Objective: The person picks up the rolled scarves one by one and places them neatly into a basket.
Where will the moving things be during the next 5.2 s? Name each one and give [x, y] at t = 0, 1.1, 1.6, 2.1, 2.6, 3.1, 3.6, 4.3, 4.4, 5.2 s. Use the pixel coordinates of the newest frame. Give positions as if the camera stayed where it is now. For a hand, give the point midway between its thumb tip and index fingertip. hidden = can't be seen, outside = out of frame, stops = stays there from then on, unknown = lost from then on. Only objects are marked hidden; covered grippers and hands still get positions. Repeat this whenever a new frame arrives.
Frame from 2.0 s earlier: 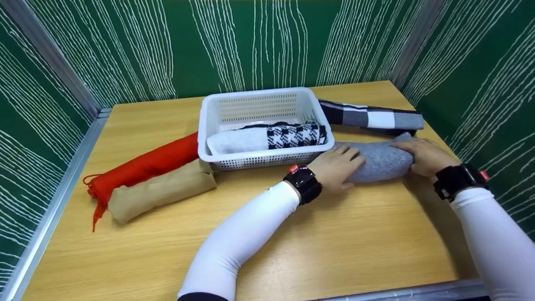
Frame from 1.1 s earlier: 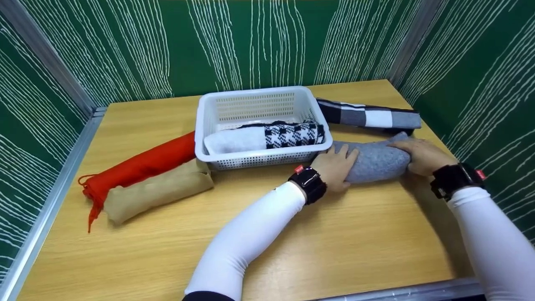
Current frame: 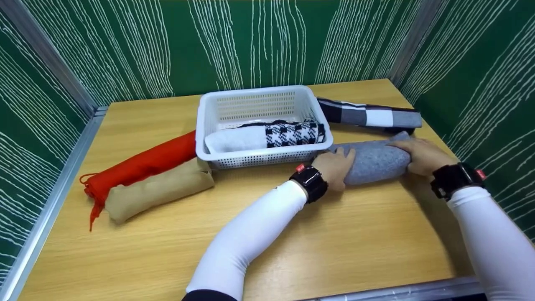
rolled grey scarf: [372, 161] [375, 162] [377, 161] [378, 159] [379, 157] [382, 153] [383, 149] [381, 145] [381, 143] [375, 137]
left hand: [359, 166] [361, 167] [362, 166] [362, 166] [362, 164] [364, 160] [365, 158] [362, 152] [361, 151] [356, 143]
right hand: [407, 154] [408, 151] [411, 148] [411, 145] [411, 143] [410, 138] [410, 135] [410, 131] [409, 129] [404, 123]

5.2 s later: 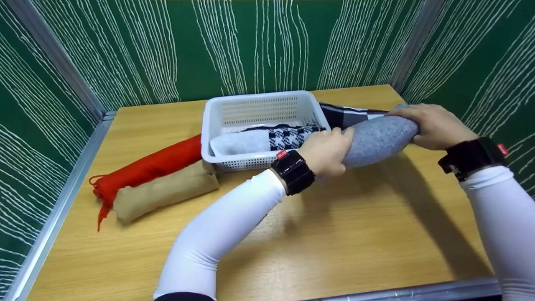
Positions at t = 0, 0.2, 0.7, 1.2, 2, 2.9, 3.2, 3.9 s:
rolled grey scarf: [375, 140] [373, 139] [367, 134] [359, 130] [346, 125] [335, 122] [329, 121] [317, 117]
left hand: [357, 146] [355, 147] [348, 141] [338, 137] [325, 127] [314, 123] [308, 122] [295, 117]
right hand: [404, 127] [403, 126] [396, 125] [389, 119] [378, 116] [370, 114] [365, 114] [352, 110]

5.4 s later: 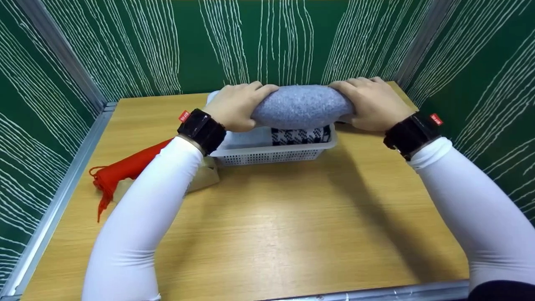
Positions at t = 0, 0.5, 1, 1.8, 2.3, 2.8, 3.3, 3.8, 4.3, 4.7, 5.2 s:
rolled grey scarf: [302, 107] [295, 106] [289, 105] [277, 106] [274, 107] [273, 105] [271, 100] [269, 98] [269, 98] [268, 100] [265, 104]
left hand: [280, 105] [273, 105] [267, 104] [255, 105] [252, 106] [254, 105] [250, 98] [249, 96] [248, 96] [248, 97] [246, 103]
right hand: [344, 103] [338, 101] [331, 101] [321, 101] [320, 102] [318, 100] [316, 96] [312, 94] [308, 94] [307, 96] [304, 99]

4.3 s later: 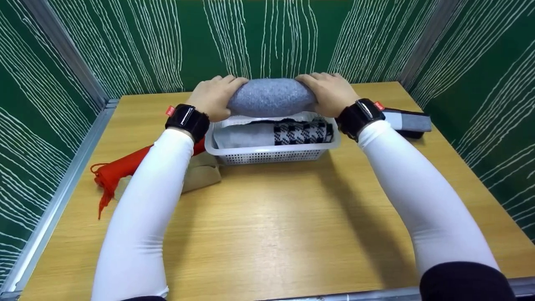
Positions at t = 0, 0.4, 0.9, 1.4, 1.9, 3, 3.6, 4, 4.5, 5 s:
rolled grey scarf: [272, 98] [271, 100] [268, 104] [267, 108] stops
left hand: [251, 95] [251, 97] [249, 102] [247, 108] [249, 109] [248, 109] [246, 111] [248, 114] [248, 121] [250, 112]
right hand: [311, 94] [311, 96] [307, 99] [306, 102] [305, 104] [309, 104] [310, 108] [308, 110] [301, 113] [306, 108]

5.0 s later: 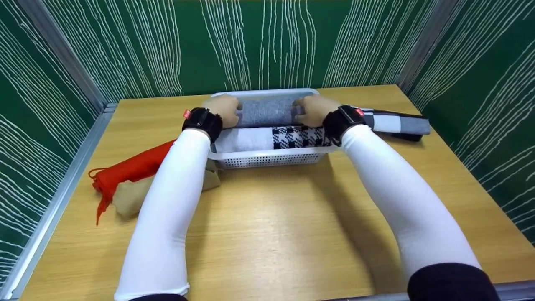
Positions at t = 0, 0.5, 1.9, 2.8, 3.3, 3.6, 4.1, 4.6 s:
left hand: [249, 116] [250, 111] [260, 117] [276, 129] [284, 137] [289, 142] [291, 151] [286, 154]
right hand: [304, 111] [312, 106] [327, 105] [334, 107] [344, 106] [348, 107] [357, 107] [365, 110]

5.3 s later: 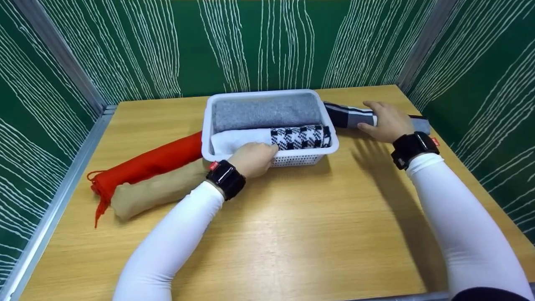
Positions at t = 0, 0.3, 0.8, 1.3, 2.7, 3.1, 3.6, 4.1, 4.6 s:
right hand: [371, 112] [375, 115] [379, 116] [383, 120] [389, 118] stops

